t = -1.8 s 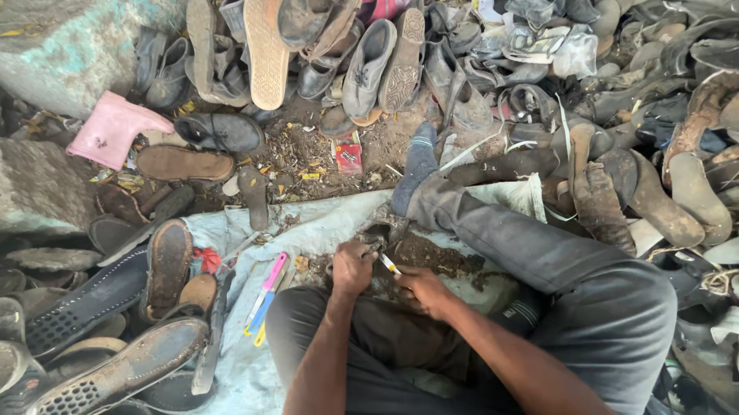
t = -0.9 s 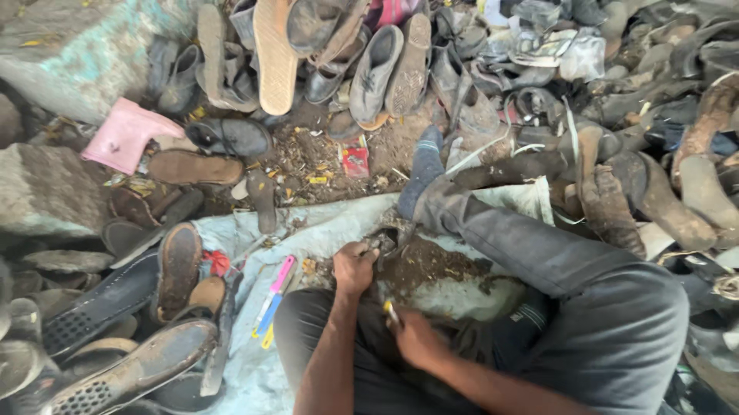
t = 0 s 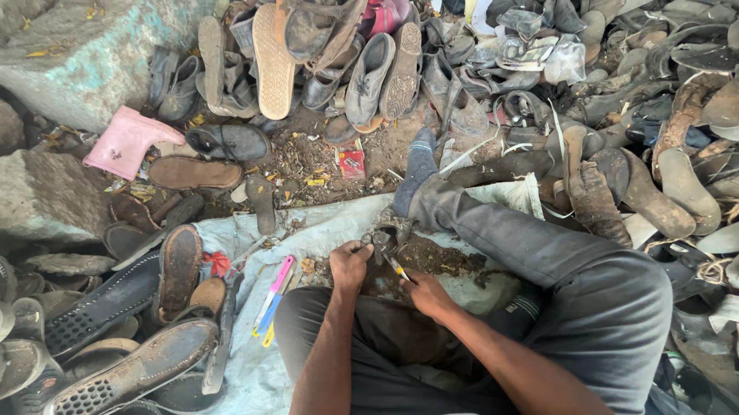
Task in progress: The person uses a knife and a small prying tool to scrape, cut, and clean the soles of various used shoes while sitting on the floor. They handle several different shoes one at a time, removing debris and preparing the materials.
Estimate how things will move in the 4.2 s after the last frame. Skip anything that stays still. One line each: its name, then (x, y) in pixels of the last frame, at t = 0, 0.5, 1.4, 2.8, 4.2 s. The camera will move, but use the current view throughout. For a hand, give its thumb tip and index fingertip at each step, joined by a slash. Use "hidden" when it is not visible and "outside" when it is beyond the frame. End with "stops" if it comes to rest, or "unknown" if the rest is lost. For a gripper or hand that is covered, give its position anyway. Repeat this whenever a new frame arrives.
knife with yellow and white handle: (397, 269) (375, 280) (389, 287) (381, 297) (377, 310)
worn grey shoe (upper): (382, 241) (373, 245) (366, 251) stops
left hand: (371, 245)/(368, 250) (360, 249)/(356, 256) (356, 274)/(357, 273) stops
right hand: (402, 279)/(399, 271) (376, 293)/(376, 287) (390, 309)/(393, 302) (386, 314)/(387, 306) (376, 317)/(377, 310)

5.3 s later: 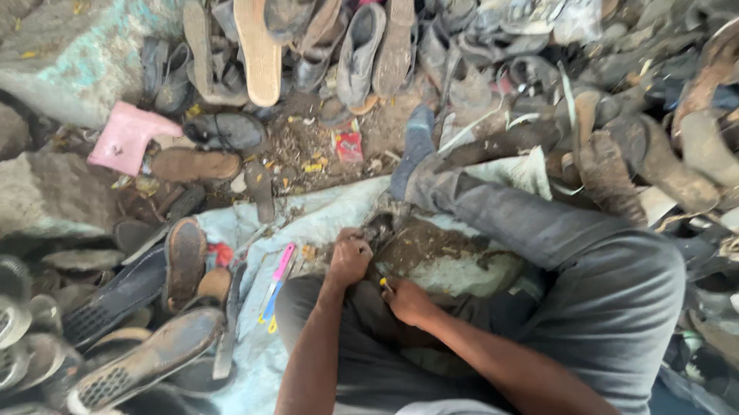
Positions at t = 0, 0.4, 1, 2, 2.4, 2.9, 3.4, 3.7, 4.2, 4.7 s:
knife with yellow and white handle: (382, 281) (390, 288) (415, 268) (416, 271) (424, 274) (422, 284) (437, 318) (430, 265) (417, 266) (421, 274)
worn grey shoe (upper): (381, 229) (382, 230) (392, 219) (396, 221) (403, 221) (406, 225) (408, 229) (409, 227) (405, 227) (407, 221)
left hand: (373, 247)/(370, 249) (381, 253)/(364, 248) (399, 243)/(392, 242) (408, 240)/(406, 242) (417, 236)/(418, 236) (411, 227)/(410, 227) (395, 227)/(400, 222) (392, 223)/(397, 223) (390, 225)/(391, 225) (408, 254)/(419, 244)
right hand: (388, 299)/(391, 299) (393, 301)/(395, 294) (420, 279)/(424, 279) (419, 285)/(420, 280) (428, 295)/(429, 286) (419, 307)/(420, 301) (456, 349)/(451, 337) (428, 287)/(431, 288) (411, 277)/(406, 284) (425, 296)/(424, 303)

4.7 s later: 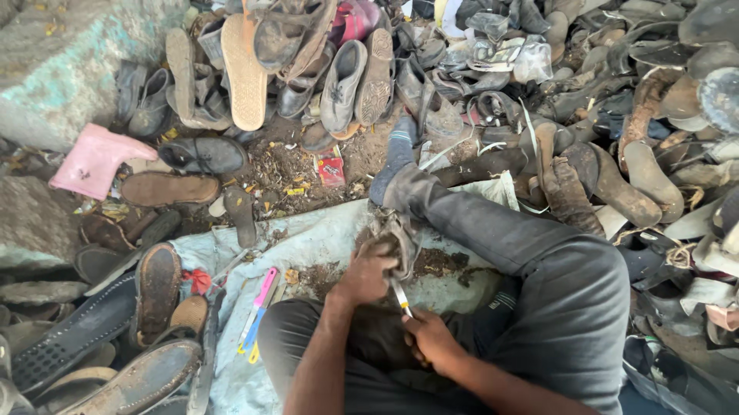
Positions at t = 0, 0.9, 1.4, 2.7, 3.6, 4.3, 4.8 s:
knife with yellow and white handle: (401, 297) (405, 251) (403, 259) (389, 284) (390, 260) (389, 273) (381, 284)
worn grey shoe (upper): (387, 244) (344, 252) (339, 257) (339, 250) (358, 239) (355, 238) (350, 242)
left hand: (389, 277)/(399, 267) (394, 239)/(389, 233) (387, 241)/(382, 237) (358, 225)/(358, 225) (379, 244)/(372, 242) (373, 244)/(370, 242) (365, 241)/(364, 241)
right hand: (406, 319)/(404, 326) (404, 259)/(404, 254) (411, 276)/(412, 274) (395, 300)/(396, 291) (392, 273)/(391, 267) (393, 287)/(393, 278) (387, 298)/(388, 286)

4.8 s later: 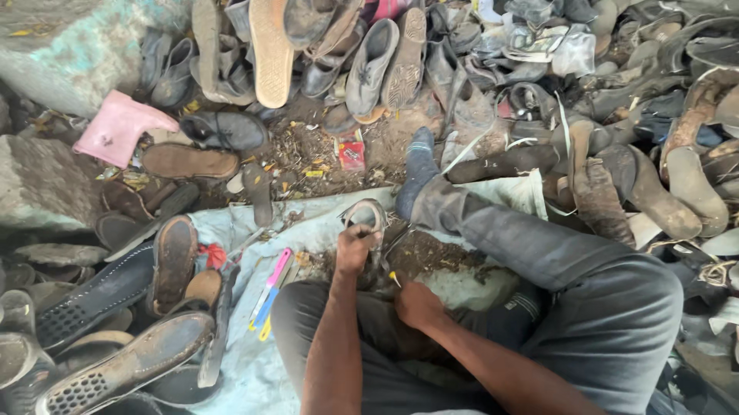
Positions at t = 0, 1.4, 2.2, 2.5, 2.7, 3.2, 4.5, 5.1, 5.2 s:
knife with yellow and white handle: (393, 276) (415, 255) (407, 270) (416, 295) (414, 286) (406, 294) (381, 260) (385, 275) (402, 283)
worn grey shoe (upper): (365, 231) (376, 215) (375, 217) (377, 219) (382, 224) (377, 223) (342, 242) (325, 273) (331, 276)
left hand: (380, 231)/(380, 232) (399, 238)/(391, 235) (394, 244)/(389, 242) (395, 240)/(393, 241) (398, 246)/(396, 244) (378, 241)/(379, 240) (359, 265)/(348, 263) (358, 279)/(352, 284) (364, 282)/(360, 284)
right hand: (398, 290)/(400, 279) (418, 267)/(419, 261) (411, 282)/(412, 280) (421, 312)/(422, 305) (416, 299)/(417, 294) (407, 313)/(410, 306) (386, 267)/(381, 257) (409, 288)/(405, 284) (426, 299)/(417, 288)

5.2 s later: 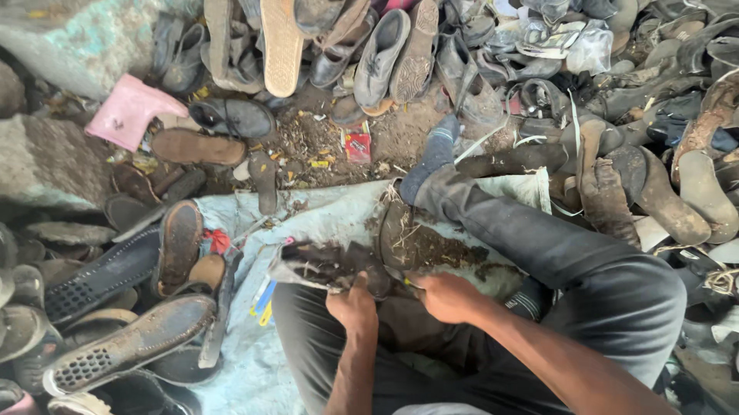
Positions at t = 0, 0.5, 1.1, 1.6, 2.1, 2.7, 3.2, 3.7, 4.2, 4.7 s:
knife with yellow and white handle: (402, 278) (419, 304) (408, 272) (403, 263) (417, 269) (433, 232) (477, 191) (529, 111) (590, 111) (417, 192)
worn grey shoe (upper): (331, 267) (305, 274) (371, 207) (300, 191) hidden hidden hidden hidden hidden hidden
dark detached shoe sole: (396, 234) (396, 234) (396, 234) (396, 234) (402, 217) (362, 244) hidden hidden hidden hidden
dusty dark grey shoe: (470, 84) (470, 84) (470, 84) (470, 84) (470, 84) (470, 84) (470, 84) (468, 87) (493, 140) (386, 239)
left hand: (364, 274)/(360, 276) (335, 277)/(325, 278) (384, 227)/(360, 222) (337, 204)/(309, 203) (436, 216)/(432, 208) (347, 271)/(352, 258) (318, 227)/(310, 211) (379, 225)/(371, 223) (373, 218)/(369, 213) (364, 246)/(359, 222)
right hand: (425, 295)/(417, 283) (450, 326)/(439, 313) (424, 290)/(419, 273) (424, 288)/(418, 267) (424, 283)/(422, 269) (440, 258)/(445, 241) (458, 215)/(469, 232) (487, 109)/(498, 108) (534, 147)/(553, 151) (416, 219)/(428, 207)

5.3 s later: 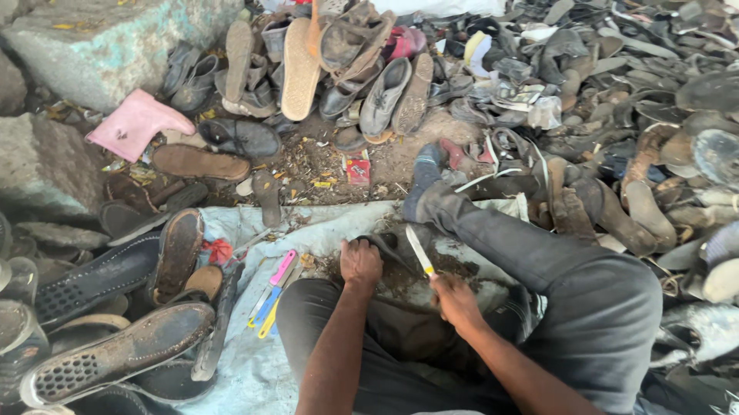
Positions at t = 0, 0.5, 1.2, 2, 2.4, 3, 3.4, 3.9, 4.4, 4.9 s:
knife with yellow and white handle: (421, 255) (424, 291) (401, 254) (390, 252) (392, 266) (388, 279) (383, 291) (374, 304) (393, 286) (412, 273)
dusty dark grey shoe: (381, 256) (380, 245) (377, 244) (371, 236) (375, 236) (375, 232) (374, 232) (376, 240) (388, 238) (390, 234)
left hand: (377, 254)/(371, 249) (379, 250)/(372, 239) (389, 251)/(388, 245) (380, 253)/(382, 247) (382, 254)/(378, 248) (380, 252)/(377, 244) (381, 250)/(377, 241) (378, 243)/(372, 237) (389, 250)/(383, 240) (401, 247)/(392, 245)
right hand: (435, 277)/(432, 286) (423, 296)/(429, 290) (402, 267)/(405, 257) (408, 272)/(399, 245) (404, 283)/(398, 271) (390, 288)/(386, 294) (382, 294)/(382, 297) (377, 324)/(377, 332) (388, 285)/(389, 281) (420, 290)/(416, 286)

